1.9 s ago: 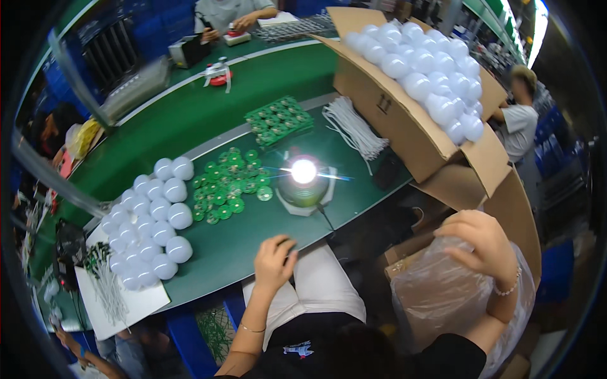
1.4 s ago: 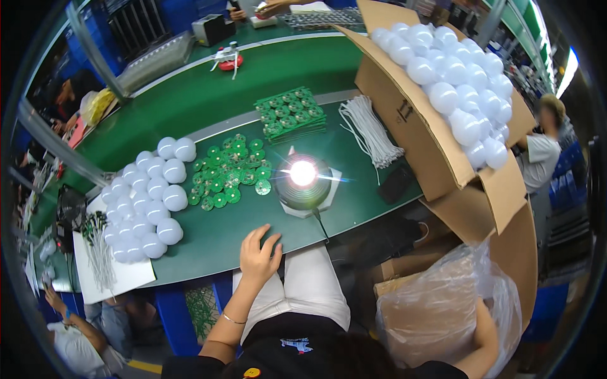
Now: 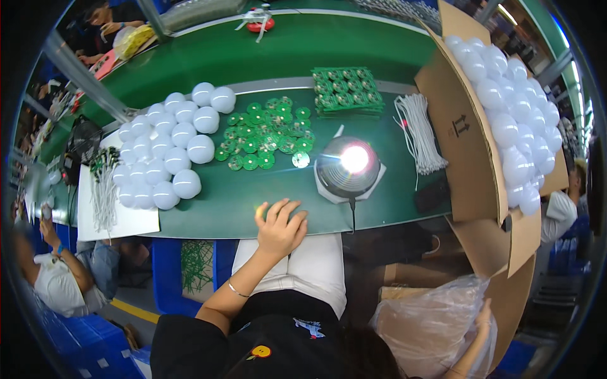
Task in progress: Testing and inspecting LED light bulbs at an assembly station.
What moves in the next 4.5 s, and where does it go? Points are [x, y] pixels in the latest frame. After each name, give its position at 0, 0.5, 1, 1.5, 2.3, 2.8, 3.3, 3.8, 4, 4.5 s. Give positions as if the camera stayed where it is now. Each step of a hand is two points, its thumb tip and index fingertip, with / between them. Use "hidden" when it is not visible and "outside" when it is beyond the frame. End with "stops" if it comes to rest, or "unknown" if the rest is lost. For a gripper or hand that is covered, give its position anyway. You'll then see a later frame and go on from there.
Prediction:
white LED bulb: hidden [418, 231] [395, 184] [411, 210] [400, 213] [396, 217] [397, 218] [382, 157] [372, 149] [374, 147]
left hand: [303, 222]/[304, 215] [306, 224]/[302, 213] [296, 239]/[296, 225] [171, 121]/[186, 99] [173, 117]/[185, 101] [175, 118]/[187, 103] [163, 107]/[167, 100] [247, 216]/[247, 199] [249, 214]/[246, 202] [250, 217]/[250, 210]
right hand: [479, 292]/[482, 287] [415, 251]/[440, 216] [387, 196]/[420, 174] [404, 221]/[434, 199] [391, 223]/[420, 203] [389, 227]/[416, 206] [388, 228]/[417, 207] [367, 178]/[398, 143] [355, 173]/[386, 129] [356, 171]/[389, 130]

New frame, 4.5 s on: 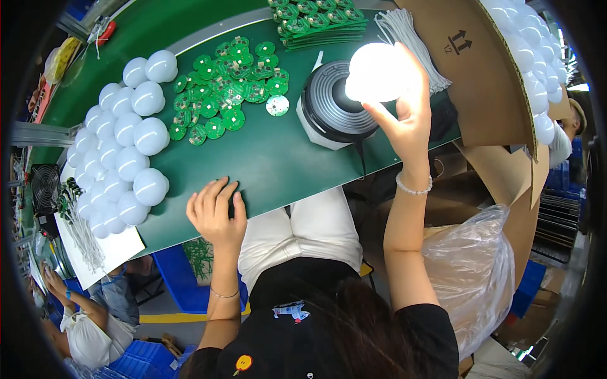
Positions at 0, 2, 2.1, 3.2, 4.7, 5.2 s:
white LED bulb: [377, 73] [378, 79] [369, 75] [366, 71] [382, 85] [363, 65]
right hand: [358, 107]/[392, 49] [359, 110]/[396, 53] [352, 106]/[386, 51] [336, 97]/[384, 41] [369, 112]/[399, 60] [328, 97]/[377, 39]

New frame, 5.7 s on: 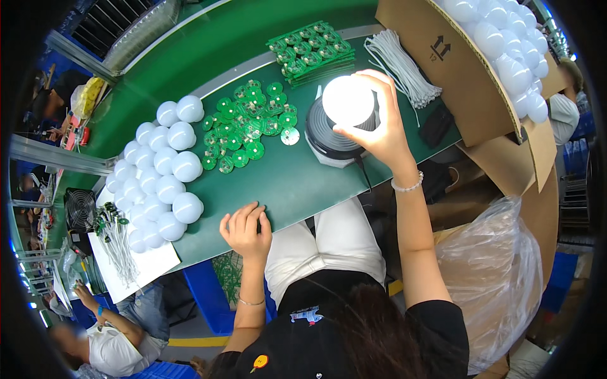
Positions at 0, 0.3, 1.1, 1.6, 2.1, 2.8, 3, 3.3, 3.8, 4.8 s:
white LED bulb: [348, 100] [349, 97] [281, 198] [147, 278] [121, 230] [128, 220] stops
left hand: [259, 212]/[261, 210] [261, 209]/[262, 207] [300, 209]/[266, 182] [172, 255]/[145, 280] [134, 225]/[123, 210] [138, 215]/[127, 203] [138, 214]/[127, 204] [121, 215]/[107, 212] [251, 223]/[237, 203] [293, 258]/[289, 258]
right hand: [336, 129]/[357, 80] [336, 125]/[357, 75] [283, 215]/[282, 183] [285, 196]/[276, 160] [281, 200]/[270, 174] [277, 205]/[268, 183] [276, 204]/[267, 183] [277, 204]/[267, 182] [290, 221]/[272, 195] [289, 314]/[275, 296]

